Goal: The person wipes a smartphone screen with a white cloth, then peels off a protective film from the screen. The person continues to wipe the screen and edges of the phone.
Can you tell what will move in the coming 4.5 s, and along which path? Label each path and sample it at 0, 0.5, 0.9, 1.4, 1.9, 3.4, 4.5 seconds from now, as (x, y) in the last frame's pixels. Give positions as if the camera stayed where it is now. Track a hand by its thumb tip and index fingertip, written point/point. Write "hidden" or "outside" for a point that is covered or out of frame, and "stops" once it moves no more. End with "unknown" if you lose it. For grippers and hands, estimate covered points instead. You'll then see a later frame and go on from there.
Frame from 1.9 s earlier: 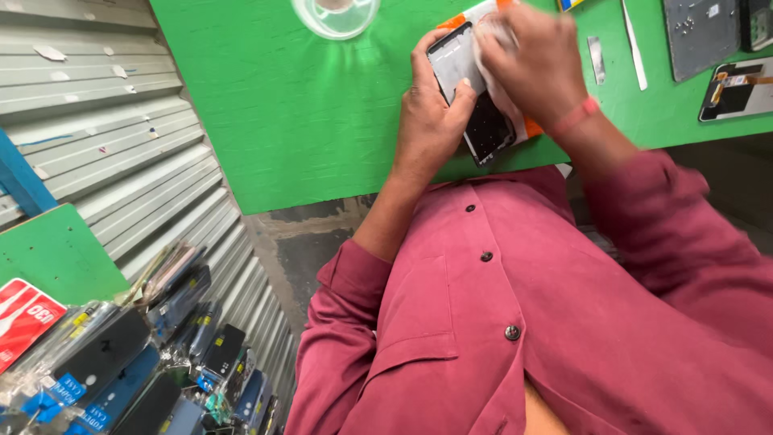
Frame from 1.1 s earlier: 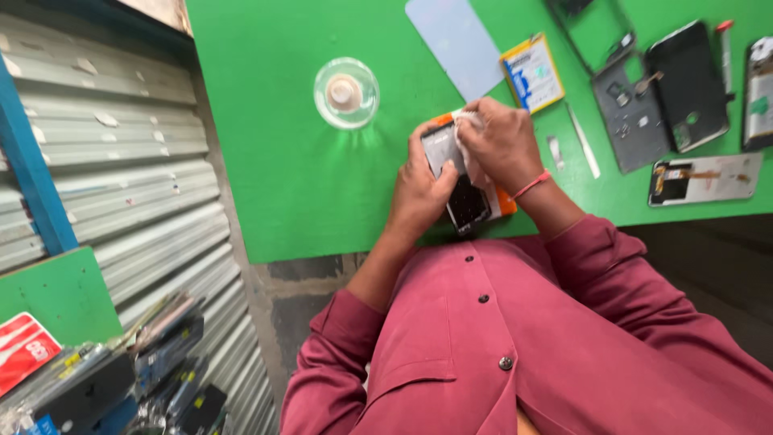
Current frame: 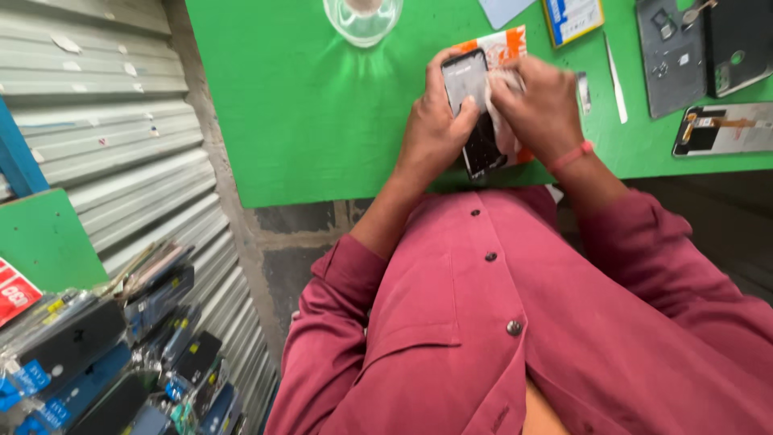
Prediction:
white cleaning cloth: (500, 105) (498, 81) (506, 110) (496, 77) (507, 101) (497, 105) (513, 125)
left hand: (469, 104)/(450, 55) (472, 97)/(450, 46) (474, 92)/(452, 40) (470, 96)/(449, 47) (476, 81)/(452, 24) (468, 89)/(448, 39) (469, 93)/(450, 42)
right hand: (489, 78)/(499, 71) (491, 62)/(510, 64) (491, 69)/(511, 69) (487, 48)/(500, 43) (489, 57)/(506, 52) (494, 71)/(494, 72) (504, 109)/(500, 99)

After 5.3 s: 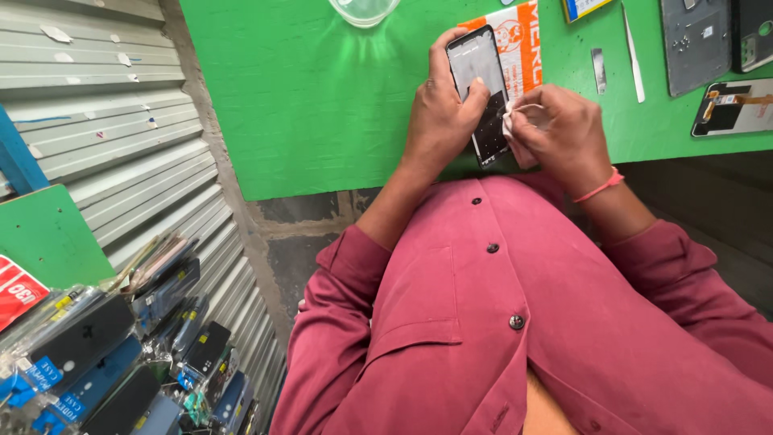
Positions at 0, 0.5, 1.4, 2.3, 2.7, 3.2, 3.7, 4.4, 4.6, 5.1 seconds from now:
black and silver smartphone frame: (479, 97) (488, 92) (482, 91) (488, 102) (497, 115) (490, 109) (485, 106) (488, 108) (488, 106) (479, 103)
white cleaning cloth: (518, 133) (505, 70) (507, 107) (654, 4) (661, 48) (553, 77) (502, 44) (513, 45) (506, 44) (510, 86)
left hand: (479, 77)/(456, 24) (484, 80)/(463, 29) (483, 66)/(460, 9) (478, 84)/(457, 34) (475, 88)/(476, 42) (483, 94)/(462, 30) (481, 85)/(462, 28) (483, 88)/(467, 31) (481, 93)/(467, 38) (472, 91)/(452, 41)
right hand: (517, 108)/(525, 101) (505, 55)/(519, 57) (503, 51)/(520, 49) (712, 16)/(696, 15) (751, 29)/(732, 38) (567, 41)/(568, 31) (489, 36)/(492, 31) (521, 32)/(518, 19) (510, 38)/(508, 28) (514, 63)/(524, 63)

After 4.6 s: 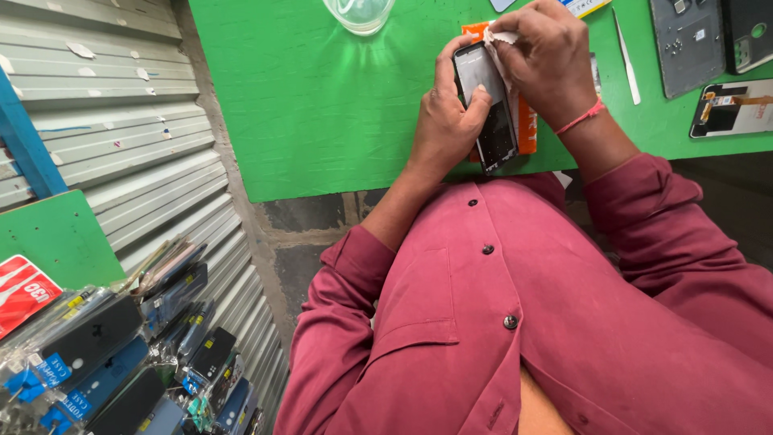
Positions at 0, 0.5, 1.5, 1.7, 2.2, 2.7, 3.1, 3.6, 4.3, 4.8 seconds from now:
black and silver smartphone frame: (486, 106) (476, 104) (477, 102) (480, 104) (479, 103) (462, 98) (457, 95) (457, 92) (456, 93) (449, 87)
white cleaning cloth: (501, 46) (507, 86) (509, 129) (510, 85) (528, 139) (521, 147) (510, 143) (506, 130) (485, 88) (489, 92)
left hand: (478, 93)/(463, 41) (470, 92)/(449, 44) (472, 86)/(450, 38) (473, 88)/(453, 39) (476, 88)/(457, 35) (458, 81)/(433, 34) (450, 83)/(422, 34) (453, 79)/(426, 35) (450, 75)/(420, 28) (447, 76)/(416, 31)
right hand: (505, 40)/(503, 30) (510, 64)/(520, 64) (506, 100)/(518, 96) (513, 46)/(524, 48) (531, 103)/(539, 103) (511, 108)/(515, 105) (501, 122)/(512, 112) (489, 97)/(505, 100) (474, 57)/(495, 60) (485, 71)/(495, 74)

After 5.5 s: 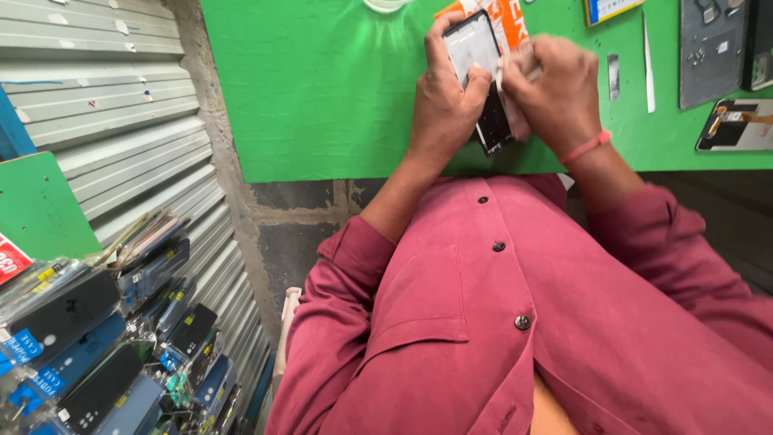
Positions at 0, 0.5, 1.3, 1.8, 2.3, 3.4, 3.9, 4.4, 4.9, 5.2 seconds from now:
black and silver smartphone frame: (478, 82) (485, 85) (485, 84) (490, 89) (491, 94) (498, 78) (527, 82) (577, 92) hidden outside
white cleaning cloth: (513, 93) (520, 93) (517, 84) (514, 80) (530, 131) (538, 109) (590, 150) (636, 134) (715, 115) outside
left hand: (476, 66)/(452, 13) (479, 62)/(452, 6) (481, 66)/(456, 9) (484, 69)/(460, 13) (487, 71)/(463, 15) (489, 64)/(466, 8) (491, 56)/outside (507, 59)/(500, 9) (580, 110)/(571, 42) (523, 79)/(491, 21)
right hand: (504, 58)/(522, 64) (519, 62)/(528, 62) (511, 50)/(525, 50) (505, 45)/(529, 49) (528, 99)/(536, 96) (523, 75)/(539, 78) (568, 120)/(577, 120) (609, 108)/(611, 108) (706, 104)/(723, 91) (572, 116)/(593, 86)

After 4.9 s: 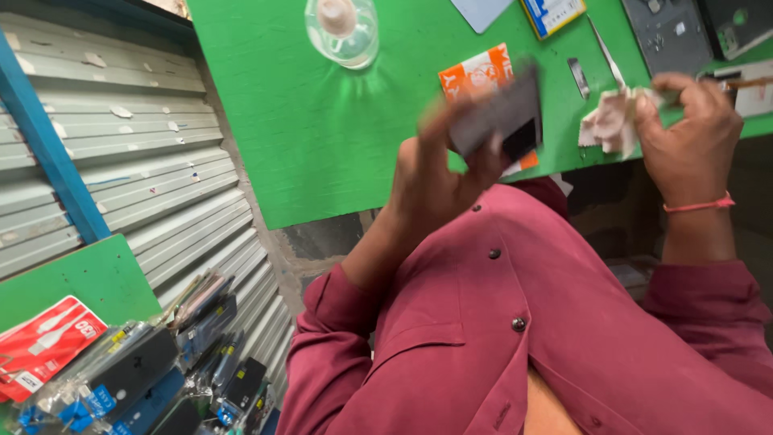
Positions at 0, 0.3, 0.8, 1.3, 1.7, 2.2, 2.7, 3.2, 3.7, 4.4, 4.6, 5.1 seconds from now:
black and silver smartphone frame: (498, 117) (478, 100) (346, 133) (351, 129) (432, 134) (457, 138) (460, 130) (479, 115) stops
white cleaning cloth: (614, 121) (591, 130) stops
flat orange and white box: (483, 85) (483, 85) (515, 77) (607, 78) (481, 117) stops
small flat metal blade: (579, 77) (579, 77) (579, 77) (579, 77) (579, 77) (579, 77) (579, 77) (568, 82) (570, 85) (460, 178) (481, 144) (467, 97)
left hand: (497, 137)/(461, 90) (449, 120)/(402, 85) (330, 150)/(269, 126) (331, 154)/(275, 129) (414, 138)/(381, 100) (406, 140)/(369, 103) (434, 164)/(423, 82) (445, 162)/(421, 82) (466, 154)/(427, 88) (456, 179)/(446, 177) (418, 160)/(411, 163) (448, 157)/(424, 84)
right hand: (647, 107)/(659, 93) (522, 138)/(533, 111) (539, 108)/(564, 82) (603, 109)/(620, 109) (508, 107)/(528, 60) (474, 179)/(486, 115) (476, 165)/(482, 105) (571, 95)/(586, 83) (580, 89)/(582, 88) (466, 187)/(468, 176) (482, 146)/(486, 141) (488, 99)/(481, 98)

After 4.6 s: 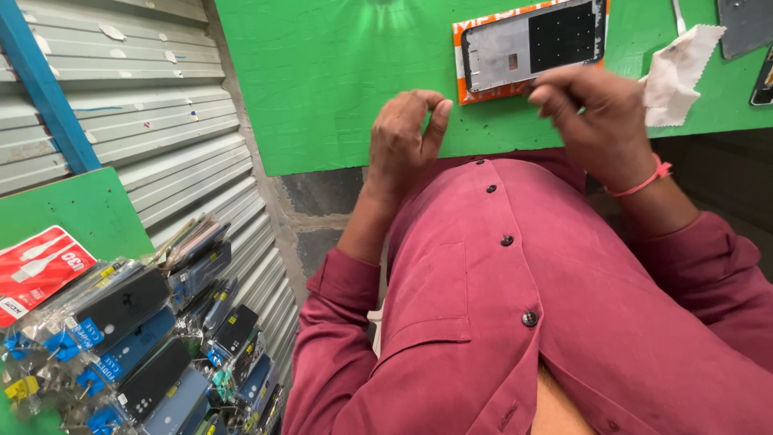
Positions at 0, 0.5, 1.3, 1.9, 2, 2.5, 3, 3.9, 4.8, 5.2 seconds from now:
black and silver smartphone frame: (531, 45) (531, 45) (531, 45) (531, 45) (531, 45) (552, 37) (553, 35) (548, 43) (548, 32) (544, 31)
small flat metal blade: (529, 87) (522, 23) (527, 26) (505, 56) (509, 38) (497, 30) (495, 28) (490, 43) (487, 24) (485, 37)
left hand: (450, 102)/(440, 106) (482, 103)/(467, 6) (495, 92)/(466, 20) (467, 79)/(459, 69) (484, 85)/(467, 43) (499, 95)/(479, 18) (499, 93)/(479, 20) (491, 91)/(476, 18) (491, 85)/(468, 18) (492, 85)/(467, 16)
right hand: (530, 90)/(535, 84) (546, 29)/(538, 27) (544, 28)/(539, 29) (513, 64)/(515, 58) (517, 50)/(518, 39) (509, 39)/(507, 32) (507, 34)/(505, 27) (503, 39)/(497, 35) (505, 41)/(504, 43) (503, 49)/(496, 45)

